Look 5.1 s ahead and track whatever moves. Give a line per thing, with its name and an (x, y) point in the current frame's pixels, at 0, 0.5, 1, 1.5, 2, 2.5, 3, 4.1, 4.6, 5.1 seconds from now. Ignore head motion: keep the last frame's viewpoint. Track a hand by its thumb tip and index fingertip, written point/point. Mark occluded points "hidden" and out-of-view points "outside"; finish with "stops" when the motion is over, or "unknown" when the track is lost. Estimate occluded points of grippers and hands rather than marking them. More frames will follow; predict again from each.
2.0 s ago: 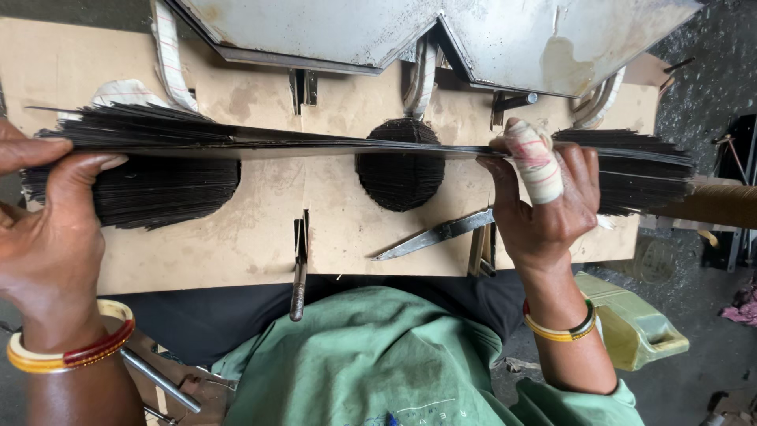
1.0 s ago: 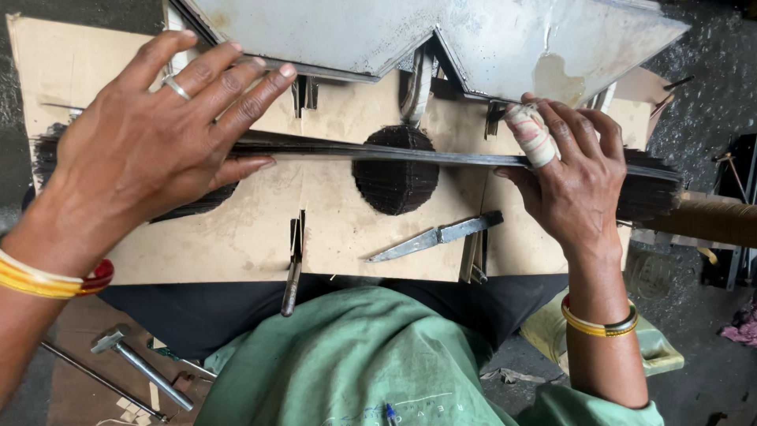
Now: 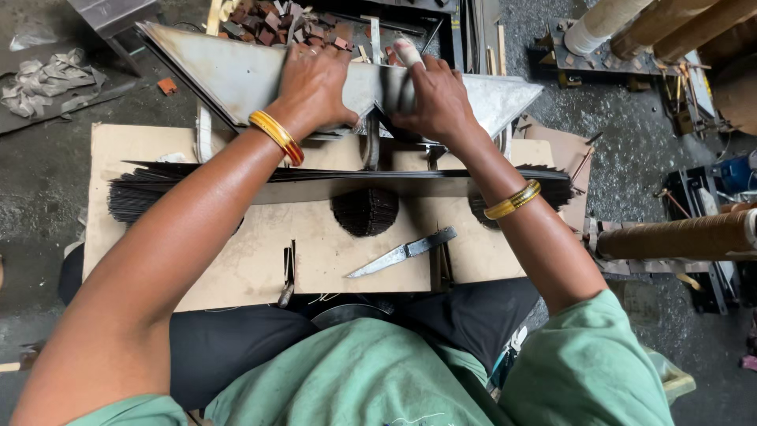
pale gray notched steel lamination: (367, 85) (374, 68) (348, 183) (364, 165) (357, 168) (347, 190) (328, 185) (342, 186) stops
left hand: (355, 128)/(339, 63) (366, 115)/(361, 17) (332, 190)/(340, 148) (335, 165)/(366, 146) (351, 160)/(343, 142) (320, 168)/(314, 176) (330, 195)/(320, 128) (344, 157)/(329, 71) (347, 124)/(342, 36) (348, 115)/(339, 47)
right hand: (394, 126)/(406, 72) (390, 105)/(411, 21) (558, 157)/(565, 120) (585, 151)/(584, 126) (570, 158)/(584, 134) (575, 180)/(575, 173) (515, 189)/(533, 121) (443, 171)/(454, 101) (390, 119)/(405, 52) (389, 116)/(400, 41)

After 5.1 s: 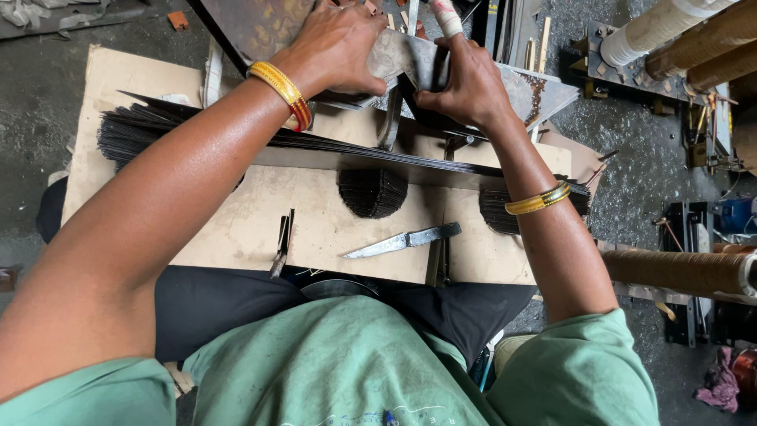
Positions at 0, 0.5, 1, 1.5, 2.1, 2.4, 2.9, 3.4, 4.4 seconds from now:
rusty notched steel lamination: (400, 53) (402, 55) (397, 55) (401, 48) (400, 49) (399, 47) outside outside outside
left hand: (379, 93)/(381, 22) (383, 87)/(377, 34) (371, 104)/(388, 21) (379, 92)/(392, 18) (376, 93)/(390, 15) (379, 88)/(390, 16) (381, 14)/outside (355, 13)/outside (392, 34)/outside
right hand: (420, 101)/(443, 26) (418, 100)/(445, 31) (417, 102)/(444, 6) (425, 96)/(449, 3) (410, 103)/(444, 5) (411, 100)/(440, 3) (416, 25)/outside (405, 48)/outside (415, 107)/(447, 9)

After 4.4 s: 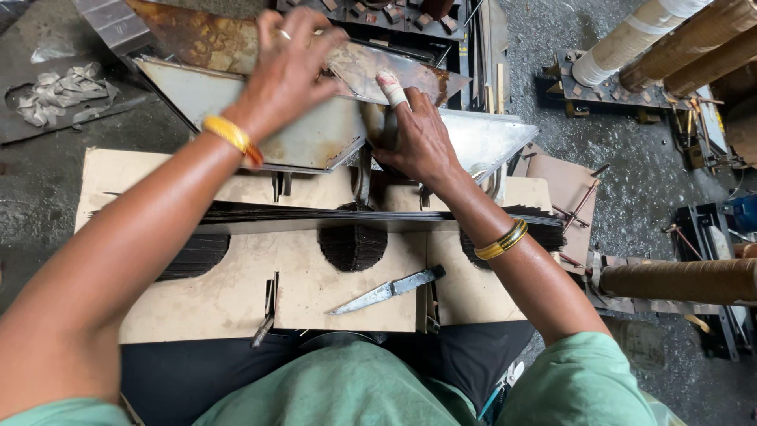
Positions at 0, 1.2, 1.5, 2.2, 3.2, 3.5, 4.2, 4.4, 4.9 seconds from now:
shiny gray notched steel lamination: (361, 118) (223, 236) (296, 324) (323, 270) (285, 240) (285, 242) (273, 227) (279, 222) (281, 238)
left hand: (343, 96)/(339, 37) (246, 229)/(255, 200) (263, 315)/(281, 302) outside outside outside outside outside (38, 288)/(63, 273)
right hand: (376, 157)/(387, 70) (378, 222)/(393, 159) (405, 304)/(380, 283) (461, 274)/(456, 253) (389, 246)/(384, 222) (390, 245)/(386, 228) (385, 233)/(375, 206) (391, 221)/(383, 197) (364, 220)/(368, 196)

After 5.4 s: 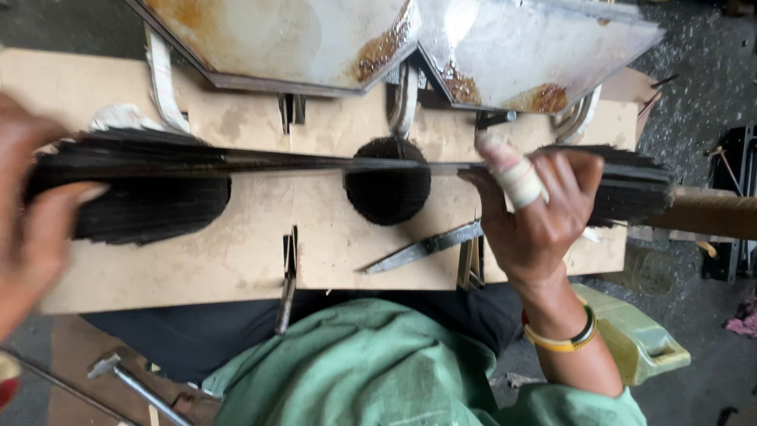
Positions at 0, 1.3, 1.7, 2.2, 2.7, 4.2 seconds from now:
metal knife: (428, 246) (428, 246) (428, 246) (422, 244) (498, 192) (365, 229)
shiny gray notched steel lamination: (343, 168) (391, 154) (395, 166) (401, 159) (412, 147) (387, 160)
left hand: (97, 171)/(87, 140) (384, 145)/(386, 138) (390, 145)/(385, 143) (383, 152)/(375, 149) (385, 143)/(377, 140) (245, 152)/(264, 66)
right hand: (474, 161)/(489, 138) (483, 164)/(481, 153) (478, 164)/(478, 149) (463, 266)/(439, 228) (558, 214)/(521, 187) (509, 188)/(570, 110)

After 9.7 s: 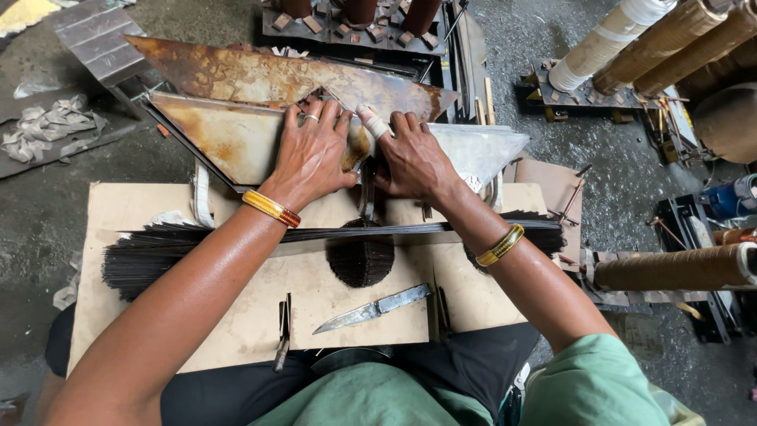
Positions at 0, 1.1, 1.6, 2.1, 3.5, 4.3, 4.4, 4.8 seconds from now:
oil-stained notched steel lamination: (358, 136) (369, 168) (354, 302) (360, 237) (362, 226) (358, 228) stops
left hand: (352, 180)/(342, 114) (297, 211)/(306, 158) (276, 344)/(277, 320) (324, 259)/(318, 249) (354, 237)/(336, 226) (357, 238)/(335, 228) (356, 238)/(336, 227) (364, 233)/(342, 226)
right hand: (376, 179)/(365, 103) (395, 194)/(405, 166) (426, 285)/(422, 266) (544, 198)/(548, 167) (560, 199)/(563, 173) (556, 200)/(551, 175) (556, 197)/(551, 176) (553, 192)/(549, 174)

